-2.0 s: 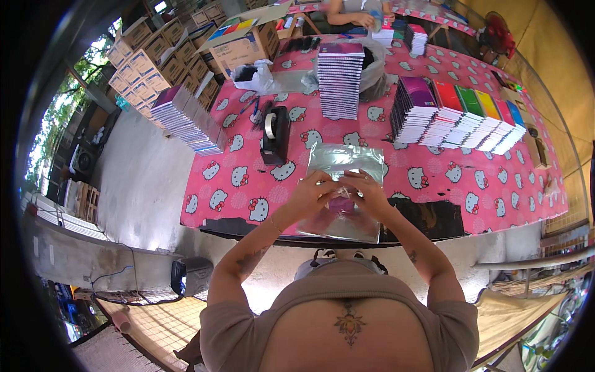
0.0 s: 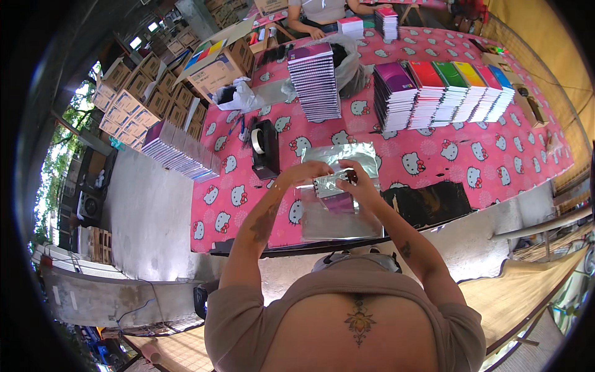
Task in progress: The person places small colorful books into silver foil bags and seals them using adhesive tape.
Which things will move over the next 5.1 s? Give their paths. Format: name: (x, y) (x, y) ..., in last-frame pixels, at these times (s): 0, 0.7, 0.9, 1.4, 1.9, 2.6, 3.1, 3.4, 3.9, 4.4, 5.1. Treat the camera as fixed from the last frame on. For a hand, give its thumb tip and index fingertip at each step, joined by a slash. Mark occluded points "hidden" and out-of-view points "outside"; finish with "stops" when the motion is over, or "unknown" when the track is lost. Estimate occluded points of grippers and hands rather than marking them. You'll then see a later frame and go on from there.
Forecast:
wrapped purple notebook pack: (335, 193) (224, 206) (203, 198) (207, 181) (211, 182) stops
blue spiral notebook: (500, 77) (500, 77) (500, 77) (500, 77) (509, 80) (493, 130) (477, 156) (512, 148) (512, 148) hidden hidden
blue spiral notebook: hidden hidden hidden hidden hidden (533, 79) (497, 160) (534, 144) stops
yellow spiral notebook: (469, 73) (469, 73) (469, 73) (469, 73) (469, 73) (469, 73) (469, 73) (476, 76) (477, 162) (489, 156) hidden
green spiral notebook: (449, 74) (449, 74) (449, 74) (449, 74) (449, 74) (449, 74) (449, 74) (449, 74) (503, 110) (531, 144) (531, 144)
pink spiral notebook: (486, 76) (486, 76) (486, 76) (486, 76) (486, 76) (486, 76) (486, 76) (486, 76) (486, 76) (506, 84) (517, 146)
red spiral notebook: (425, 74) (425, 74) (425, 74) (425, 74) (425, 74) (425, 74) (425, 74) (425, 74) (425, 74) (446, 73) (482, 170)
left hand: (324, 176)/(329, 172) (219, 207)/(205, 210) (218, 193)/(197, 199) (222, 167)/(203, 174) (472, 134)/(473, 112) (474, 143)/(469, 133) (459, 165)/(453, 158) (473, 123)/(469, 103) (484, 114)/(479, 102) (445, 87)/(446, 69) (473, 151)/(461, 152)
right hand: (338, 181)/(340, 162) (365, 190)/(365, 184) (356, 201)/(356, 194) (435, 170)/(449, 153) (505, 102)/(508, 85) (516, 104)/(515, 95) (476, 181)/(474, 176) (483, 98)/(483, 84) (469, 182)/(469, 168) (500, 109)/(500, 97) (486, 126)/(486, 113)

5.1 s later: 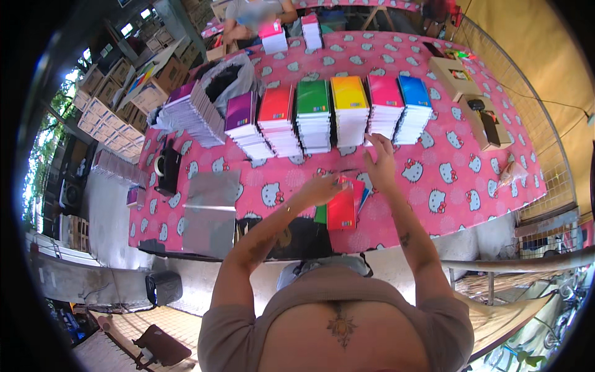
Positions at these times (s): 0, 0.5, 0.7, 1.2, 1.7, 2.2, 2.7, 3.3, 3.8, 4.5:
bundle of assorted spiral notebooks: hidden hidden hidden hidden hidden (334, 204) (264, 221) (265, 222) (272, 221) (202, 209)
yellow spiral notebook: (349, 93) (358, 111) (347, 200) (353, 235) (353, 235) hidden hidden hidden hidden hidden
green spiral notebook: (312, 98) (310, 103) (317, 103) (344, 194) (344, 194) hidden hidden hidden hidden hidden
pink spiral notebook: (385, 91) (385, 91) (385, 91) (392, 91) (352, 211) hidden hidden hidden hidden hidden
purple spiral notebook: (240, 111) (240, 111) (240, 111) (240, 111) (322, 180) (330, 197) hidden hidden hidden hidden
left hand: (344, 182)/(335, 181) (299, 115)/(302, 110) (292, 100)/(291, 94) (286, 149)/(279, 125) (322, 216)/(330, 205) (325, 208)/(327, 194) (270, 239)/(258, 209) (271, 237)/(266, 208) (281, 244)/(266, 203) (197, 202)/(199, 203)
right hand: (367, 152)/(368, 136) (374, 122)/(373, 111) (367, 186)/(359, 180) (393, 112)/(387, 97) (368, 195)/(363, 181) (336, 199)/(344, 192) (290, 231)/(296, 190) (259, 238)/(277, 208) (271, 233)/(282, 206) (239, 219)/(242, 194)

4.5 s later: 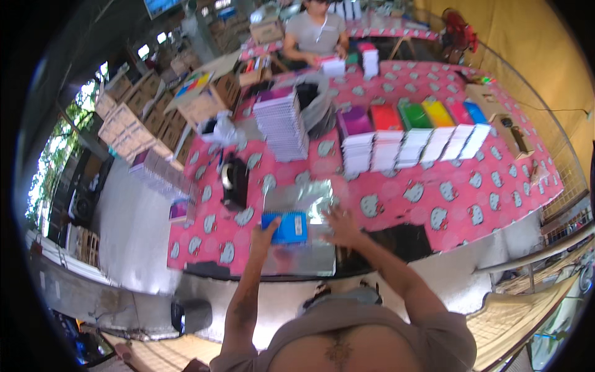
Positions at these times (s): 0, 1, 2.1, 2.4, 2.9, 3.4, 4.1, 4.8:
bundle of assorted spiral notebooks: (284, 228) (292, 219) stops
shiny plastic wrapping sheet: (299, 228) (299, 228) (292, 234) (292, 225) (291, 215) (291, 214) (288, 220) (287, 220)
left hand: (277, 221)/(272, 223) (271, 217)/(273, 229) (276, 254)/(276, 250) (265, 233)/(264, 227) (288, 187)/(288, 185) (290, 191)/(291, 183) (290, 219)/(293, 215) (240, 215)/(227, 209)
right hand: (322, 238)/(324, 211) (316, 217)/(316, 216) (313, 251)/(314, 246) (329, 218)/(329, 209) (288, 243)/(286, 225) (289, 243)/(285, 227) (291, 244)/(291, 222) (299, 235)/(300, 219)

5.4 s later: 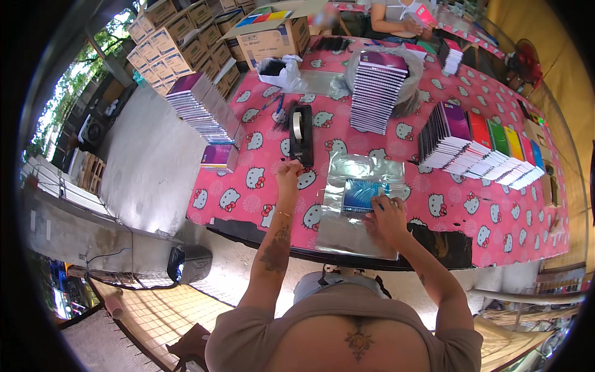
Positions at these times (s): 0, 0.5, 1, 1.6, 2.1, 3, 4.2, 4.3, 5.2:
bundle of assorted spiral notebooks: (365, 196) (364, 193) (364, 194) (379, 201) (377, 200) (376, 203) stops
shiny plastic wrapping sheet: (363, 196) (366, 194) (366, 195) (381, 194) (377, 195) (377, 198) (376, 196) stops
left hand: (296, 158)/(298, 158) (364, 191)/(354, 193) (373, 216)/(373, 202) (296, 151)/(290, 144) (287, 160)/(283, 159) (377, 185)/(384, 178) (369, 187)/(368, 174) (369, 181)/(366, 165) (292, 158)/(293, 159)
right hand: (368, 215)/(374, 200) (366, 214)/(372, 202) (365, 180)/(366, 175) (388, 200)/(391, 185) (365, 203)/(366, 186) (379, 219)/(376, 196) (380, 190)/(381, 175) (379, 186)/(383, 170) (379, 187)/(385, 175)

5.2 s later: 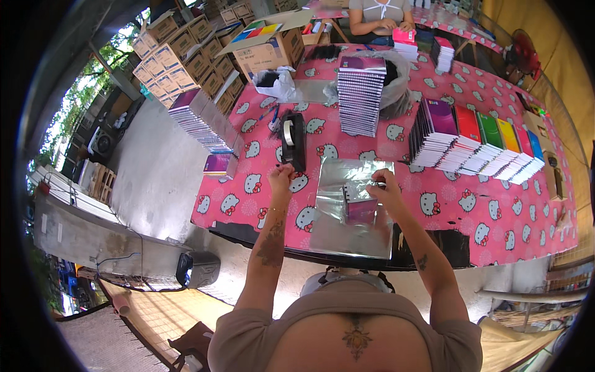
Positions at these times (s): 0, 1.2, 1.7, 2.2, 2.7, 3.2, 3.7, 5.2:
left hand: (288, 164)/(290, 166) (362, 204)/(348, 185) (336, 180)/(340, 176) (290, 160)/(293, 163) (344, 196)/(352, 188) (365, 195)/(371, 192) (355, 192)/(356, 175) (306, 153)/(299, 148)
right hand: (368, 188)/(374, 177) (372, 210)/(360, 207) (385, 184)/(384, 175) (367, 192)/(368, 180) (346, 212)/(349, 198) (371, 232)/(366, 211) (376, 192)/(377, 175) (368, 201)/(375, 188)

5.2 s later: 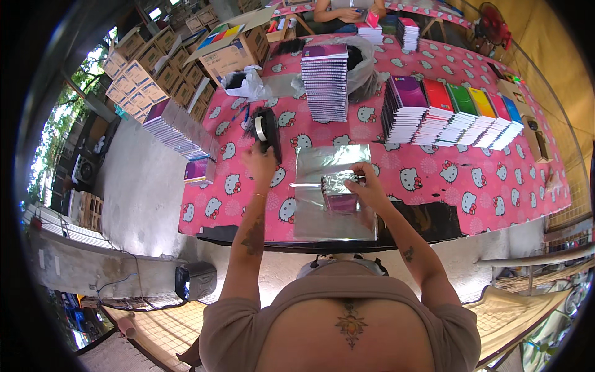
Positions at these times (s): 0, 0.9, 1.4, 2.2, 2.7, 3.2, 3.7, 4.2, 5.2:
bundle of assorted spiral notebooks: (340, 192) (342, 190) (343, 189) (359, 189) (312, 199) (203, 159) (189, 162) (214, 157) (214, 157)
shiny plastic wrapping sheet: (340, 186) (343, 184) (343, 185) (359, 189) (312, 199) (203, 159) (189, 162) (214, 157) (214, 157)
blue spiral notebook: (512, 110) (512, 110) (512, 110) (512, 110) (512, 110) (512, 110) (512, 110) (524, 114) (477, 198)
pink spiral notebook: (498, 106) (498, 106) (498, 106) (498, 106) (498, 106) (498, 106) (498, 106) (498, 106) (468, 198)
left hand: (279, 147)/(272, 142) (266, 148)/(269, 150) (318, 169)/(316, 166) (354, 197)/(356, 162) (307, 205)/(299, 192) (199, 161)/(210, 167) (205, 161)/(196, 169) (480, 158)/(484, 140) (478, 171)/(472, 167)
right hand: (346, 184)/(351, 170) (347, 185)/(354, 171) (348, 185)/(354, 172) (358, 188)/(365, 167) (340, 194)/(337, 184) (383, 205)/(382, 200) (408, 203)/(412, 198) (505, 136)/(513, 119) (489, 138)/(489, 127)

